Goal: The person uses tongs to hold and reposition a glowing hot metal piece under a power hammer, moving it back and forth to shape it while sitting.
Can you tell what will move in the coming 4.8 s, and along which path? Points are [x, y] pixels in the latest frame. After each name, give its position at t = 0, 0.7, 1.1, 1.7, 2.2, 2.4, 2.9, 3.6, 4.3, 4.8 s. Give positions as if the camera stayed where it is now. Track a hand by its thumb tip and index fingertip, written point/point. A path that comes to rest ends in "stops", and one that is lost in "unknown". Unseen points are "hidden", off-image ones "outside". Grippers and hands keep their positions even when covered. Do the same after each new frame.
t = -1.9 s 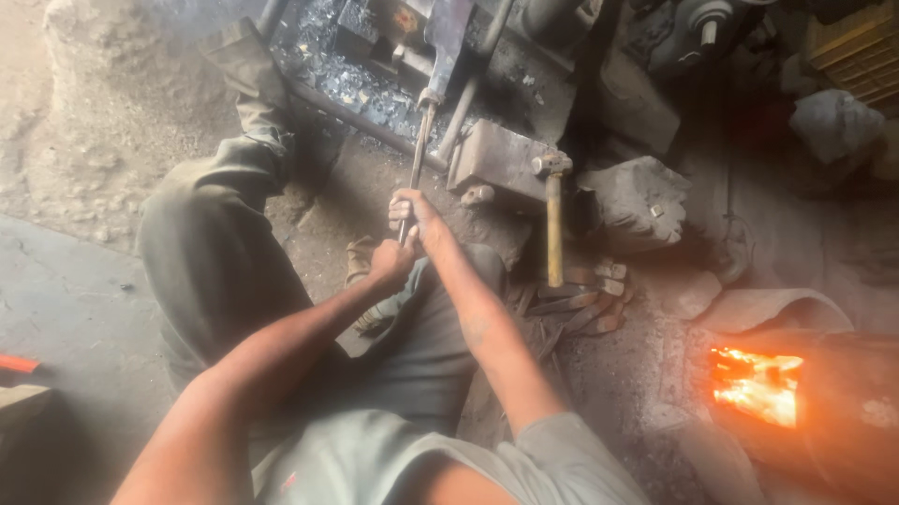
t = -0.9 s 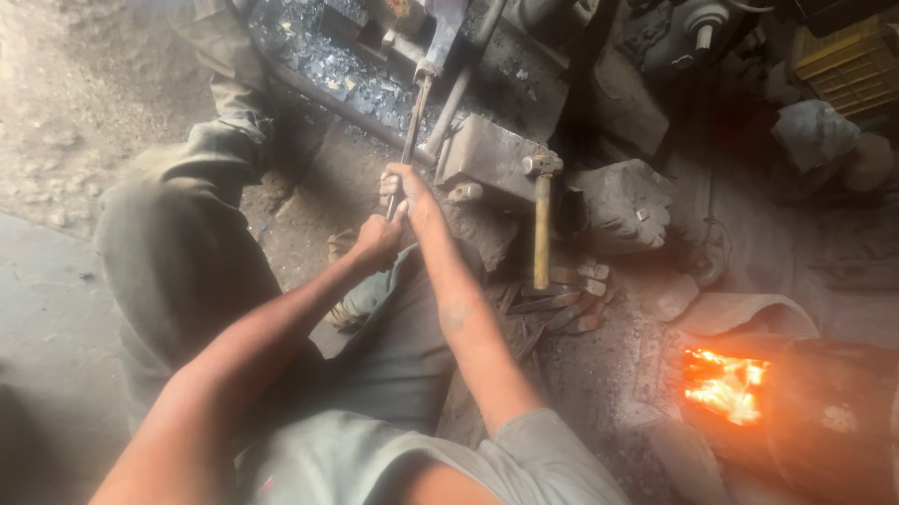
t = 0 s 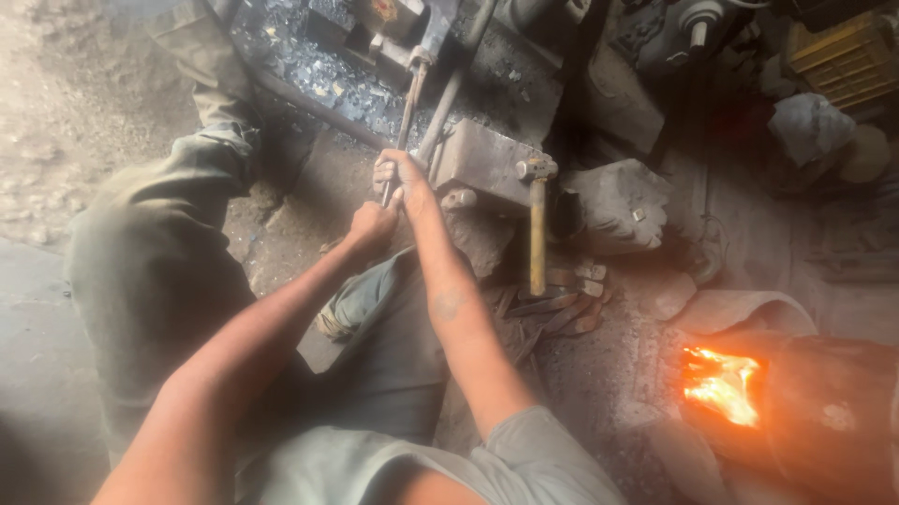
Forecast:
long metal tongs: [405, 126] [406, 121] [405, 127] [393, 170] [376, 174] [384, 181] [385, 179] [379, 172] [359, 188] [347, 180]
flat metal blade workpiece: [438, 18] [443, 13] [443, 17] [438, 30] [423, 36] [438, 38] [441, 55] [433, 57] [394, 40] [377, 44]
left hand: [400, 189]/[392, 227] [403, 183]/[396, 220] [402, 188]/[394, 227] [388, 240]/[382, 277] [359, 267]/[359, 280] [354, 269]/[353, 281] [364, 273]/[361, 287] [358, 264]/[355, 281] [353, 282]/[354, 304] [342, 282]/[345, 297]
right hand: [378, 158]/[391, 161] [379, 152]/[391, 155] [380, 149]/[386, 156] [365, 194]/[369, 203] [353, 202]/[357, 207] [353, 209]/[360, 215] [357, 201]/[358, 206] [355, 200]/[354, 209] [335, 214]/[339, 221] [326, 212]/[330, 219]

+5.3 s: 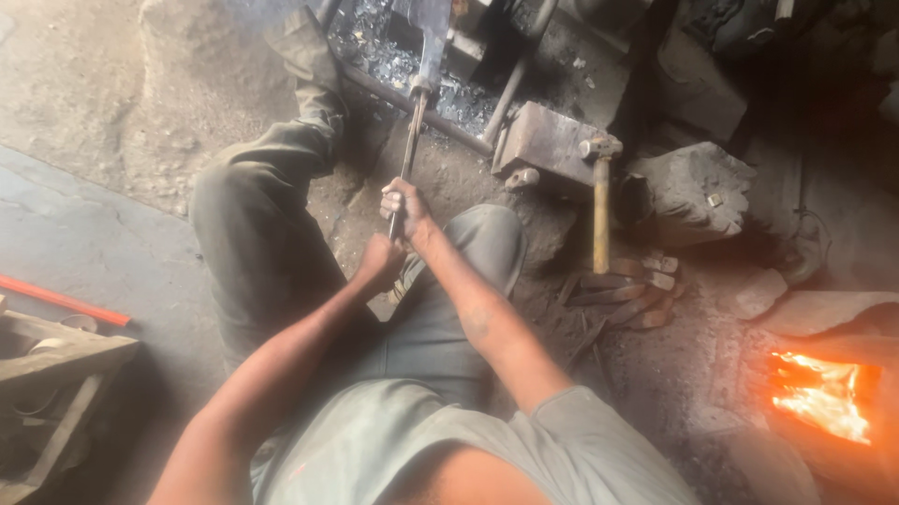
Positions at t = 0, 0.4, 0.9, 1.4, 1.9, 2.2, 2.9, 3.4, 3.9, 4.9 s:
long metal tongs: [409, 157] [415, 159] [434, 163] [500, 201] [505, 202] [512, 201] [516, 189] [512, 192] [513, 189] [505, 195]
flat metal blade workpiece: [434, 25] [444, 34] [464, 47] [557, 128] [559, 140] [566, 138] [579, 136] [578, 139] [575, 137] [562, 137]
left hand: [399, 244]/[400, 261] [400, 246]/[400, 265] [415, 252]/[414, 260] [457, 253]/[452, 258] [465, 256]/[464, 257] [465, 270]/[461, 268] [478, 248]/[468, 232] [470, 257]/[460, 247] [468, 249]/[477, 240] [464, 246]/[464, 239]
right hand: [387, 186]/[394, 189] [392, 186]/[398, 192] [412, 190]/[422, 197] [472, 208]/[469, 214] [475, 220]/[471, 218] [484, 211]/[478, 215] [500, 193]/[493, 203] [488, 195]/[479, 212] [482, 193]/[480, 217] [476, 211]/[468, 213]

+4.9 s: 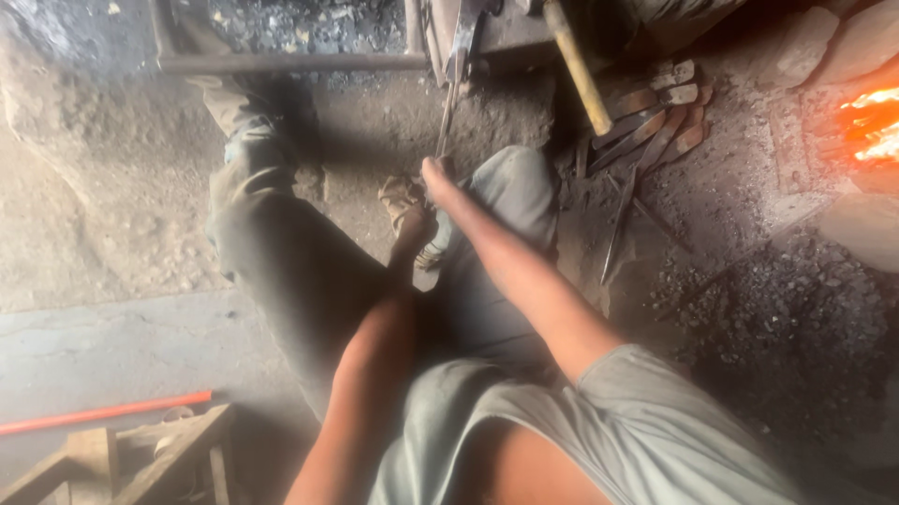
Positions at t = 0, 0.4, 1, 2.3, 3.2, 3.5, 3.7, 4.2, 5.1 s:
long metal tongs: [445, 126] [445, 120] [375, 49] [326, 15] [340, 75] [347, 85] [350, 94] [358, 116] [356, 123]
flat metal blade workpiece: [466, 25] [463, 16] outside outside outside outside outside outside outside
left hand: [435, 203]/[431, 196] [437, 209]/[437, 216] [424, 147]/[414, 165] [382, 109]/[385, 118] [396, 164]/[397, 176] [407, 183]/[405, 188] [410, 188]/[411, 194] [403, 200]/[410, 199] [410, 216]/[410, 216]
right hand: [428, 159]/[422, 165] [427, 145]/[423, 164] [368, 85]/[383, 112] [338, 52]/[347, 65] [352, 113]/[358, 125] [359, 125]/[367, 137] [359, 133]/[369, 148] [354, 149]/[368, 165] [357, 155]/[370, 173]

